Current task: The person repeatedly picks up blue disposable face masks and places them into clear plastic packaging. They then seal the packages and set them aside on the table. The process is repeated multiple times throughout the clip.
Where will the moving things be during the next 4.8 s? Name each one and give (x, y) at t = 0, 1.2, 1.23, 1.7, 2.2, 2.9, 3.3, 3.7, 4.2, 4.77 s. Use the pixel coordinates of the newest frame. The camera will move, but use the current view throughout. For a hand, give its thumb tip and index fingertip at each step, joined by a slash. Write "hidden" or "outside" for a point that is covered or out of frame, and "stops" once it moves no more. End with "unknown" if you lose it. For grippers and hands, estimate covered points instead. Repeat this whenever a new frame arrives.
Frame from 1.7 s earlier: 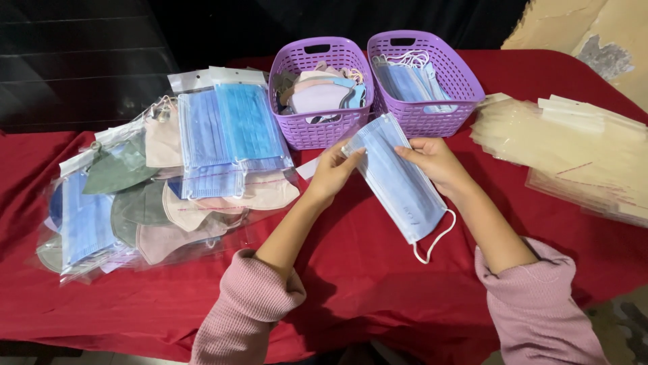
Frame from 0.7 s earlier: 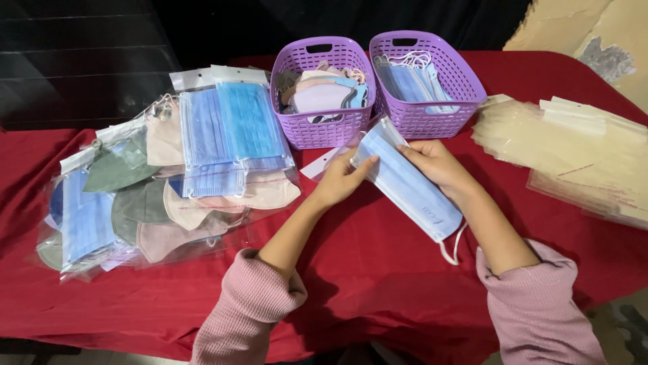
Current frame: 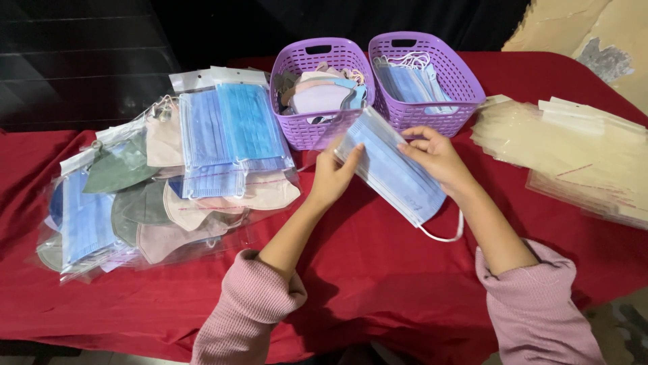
blue disposable face mask: (393, 167) (390, 163) (388, 163) (359, 132) (350, 131) (338, 135) (330, 128) stops
clear plastic bag with white header: (359, 142) (356, 151) (356, 151) (329, 129) (333, 126) (317, 127) stops
left hand: (361, 150)/(360, 146) (379, 158)/(373, 148) (376, 156)/(371, 148) (344, 134)/(343, 130) (376, 153)/(375, 156) (365, 148)/(367, 143) (376, 163)/(373, 152) (383, 165)/(378, 152) (375, 157)/(370, 151) (376, 160)/(374, 154)
right hand: (399, 148)/(400, 133) (401, 143)/(414, 128) (402, 142)/(414, 128) (400, 147)/(405, 131) (395, 146)/(402, 133) (394, 145)/(393, 142) (385, 158)/(387, 155) (386, 154)/(386, 152) (403, 141)/(405, 135) (391, 154)/(396, 145)

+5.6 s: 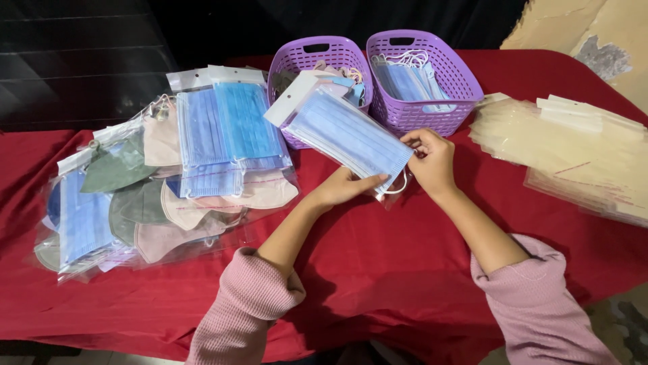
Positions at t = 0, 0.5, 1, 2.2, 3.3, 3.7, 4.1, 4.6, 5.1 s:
blue disposable face mask: (350, 139) (345, 144) (341, 162) (258, 106) (246, 110) stops
clear plastic bag with white header: (339, 133) (337, 138) (334, 155) (259, 100) (246, 107) stops
clear plastic bag with white header: hidden hidden hidden hidden (482, 86) (384, 153) (355, 151) (373, 191) (373, 218)
left hand: (390, 177)/(387, 179) (388, 180)/(388, 182) (378, 193)/(375, 186) (232, 127)/(232, 117) (349, 145)/(345, 144) (351, 145)/(357, 144) (338, 148)/(340, 145) (370, 171)/(374, 179) (381, 215)/(378, 205)
right hand: (404, 145)/(403, 139) (391, 168)/(387, 153) (385, 186)/(383, 176) (471, 105)/(473, 108) (463, 118)/(460, 116) (368, 177)/(371, 164) (432, 97)/(433, 96) (421, 117)/(442, 104) (424, 120)/(445, 108)

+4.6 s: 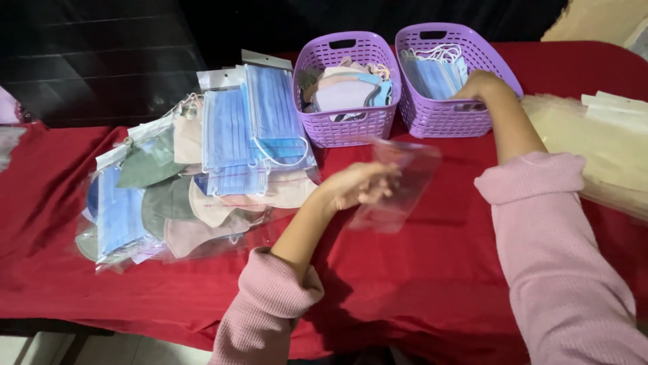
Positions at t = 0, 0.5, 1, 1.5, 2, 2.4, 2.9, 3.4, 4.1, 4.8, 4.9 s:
blue disposable face mask: (433, 79) (435, 78) (437, 77) (440, 62) (376, 100) (380, 141) (395, 185) (386, 154) (483, 131) (420, 164) (419, 165)
clear plastic bag with white header: (395, 185) (395, 212) (395, 185) (396, 140) (386, 169) (408, 134) (436, 185) (352, 192) (369, 140) (336, 129) (336, 129)
left hand: (393, 165)/(396, 173) (403, 209)/(400, 199) (390, 175)/(402, 163) (375, 149)/(381, 128) (346, 114)/(355, 110) (383, 135)/(384, 141) (402, 178)/(395, 181) (393, 150)/(389, 152) (356, 130)/(317, 88) (343, 122)/(302, 90) (346, 123)/(303, 90)
right hand: (447, 110)/(471, 97) (451, 114)/(473, 101) (452, 112)/(474, 100) (480, 59)/(484, 60) (430, 117)/(432, 115) (446, 106)/(432, 95) (439, 120)/(425, 114) (408, 141)/(406, 130) (495, 95)/(488, 93) (425, 134)/(429, 131) (421, 135)/(426, 133)

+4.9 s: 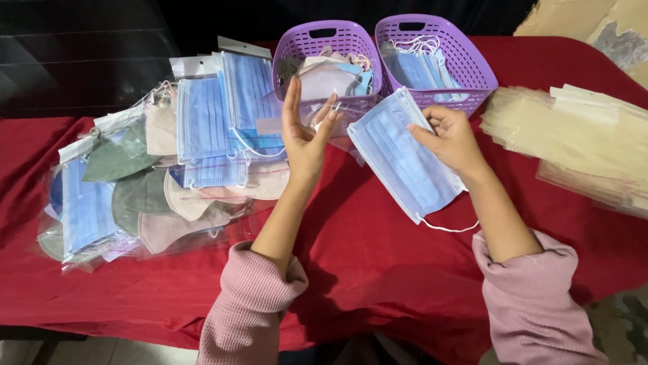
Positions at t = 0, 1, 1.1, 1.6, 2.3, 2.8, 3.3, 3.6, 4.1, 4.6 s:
blue disposable face mask: (407, 155) (391, 170) (390, 174) (395, 166) (394, 159) (384, 140) (363, 115) (342, 103) (330, 93) (318, 90)
clear plastic bag with white header: (322, 120) (316, 109) (314, 108) (322, 105) (343, 121) (347, 115) (333, 108) (325, 99) (313, 85) (313, 88)
left hand: (332, 114)/(288, 79) (325, 114)/(268, 83) (324, 115)/(267, 85) (343, 121)/(286, 82) (356, 134)/(282, 92) (359, 130)/(330, 85) (359, 128)/(327, 87) (354, 125)/(317, 87) (366, 138)/(341, 94) (350, 127)/(316, 83)
right hand: (407, 126)/(412, 124) (383, 153)/(381, 151) (389, 157)/(389, 155) (391, 140)/(386, 135) (389, 130)/(386, 130) (393, 135)/(394, 135) (408, 119)/(407, 117) (401, 138)/(402, 133) (391, 132)/(391, 132) (418, 109)/(408, 112)

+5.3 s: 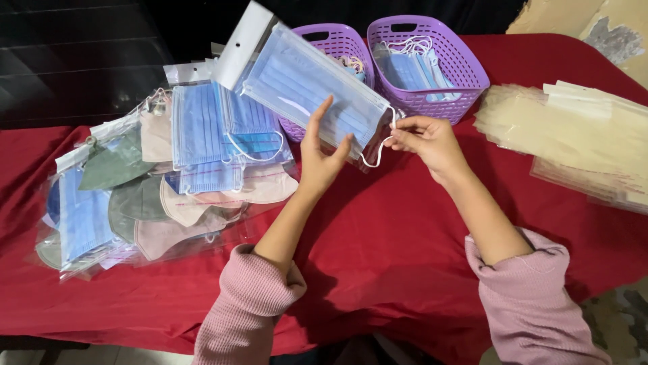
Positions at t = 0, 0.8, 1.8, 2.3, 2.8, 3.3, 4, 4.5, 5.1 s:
blue disposable face mask: (315, 91) (335, 97) (371, 103) (366, 109) (360, 106) (375, 106) (237, 110) (244, 117) (250, 135)
clear plastic bag with white header: (304, 85) (323, 88) (368, 100) (365, 106) (360, 104) (374, 104) (235, 106) (243, 113) (248, 130)
left hand: (351, 135)/(329, 95) (361, 142)/(339, 100) (379, 156)/(384, 144) (365, 146)/(365, 147) (364, 145)/(362, 150) (355, 132)/(333, 109) (240, 135)/(225, 129) (253, 153)/(258, 153) (270, 114)/(270, 113)
right hand: (392, 132)/(391, 124) (398, 127)/(411, 121) (411, 125)/(408, 122) (391, 147)/(382, 128) (373, 143)/(369, 134) (382, 140)/(381, 132) (474, 89)/(482, 80) (521, 145)/(531, 136) (543, 124)/(546, 123)

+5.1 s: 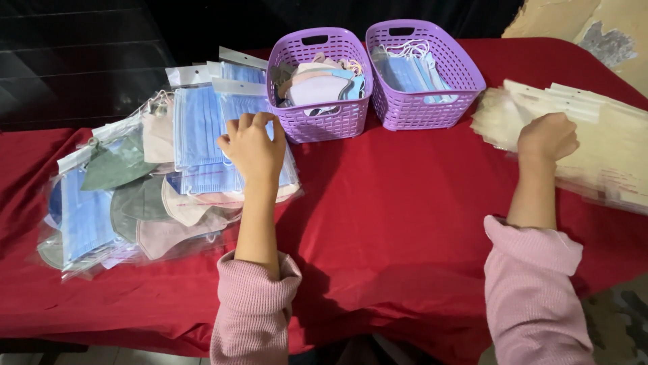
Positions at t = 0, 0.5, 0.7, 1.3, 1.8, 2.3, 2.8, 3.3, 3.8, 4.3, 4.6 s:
blue disposable face mask: hidden hidden hidden (406, 74) (406, 74) (409, 75) (433, 23) (357, 100) (403, 169) (393, 150) (439, 109)
clear plastic bag with white header: (542, 127) (542, 117) (524, 98) (445, 105) (364, 142) (355, 136) (347, 125) (327, 122) (380, 148) (367, 135) (323, 107)
left hand: (271, 119)/(271, 118) (283, 119)/(283, 120) (291, 121)/(292, 121) (375, 164)/(372, 147) (378, 164)/(368, 130) (374, 158)/(361, 132) (364, 148)/(364, 139) (348, 128)/(347, 125) (385, 170)/(385, 157) (383, 159)/(382, 145) (355, 125)/(356, 124)
right hand: (541, 128)/(544, 127) (531, 113)/(530, 114) (542, 101)/(531, 100) (425, 107)/(423, 114) (410, 84)/(409, 85) (428, 105)/(438, 105) (472, 29)/(473, 27) (400, 126)/(403, 128) (480, 95)/(449, 78) (408, 124)/(407, 119) (467, 85)/(462, 84)

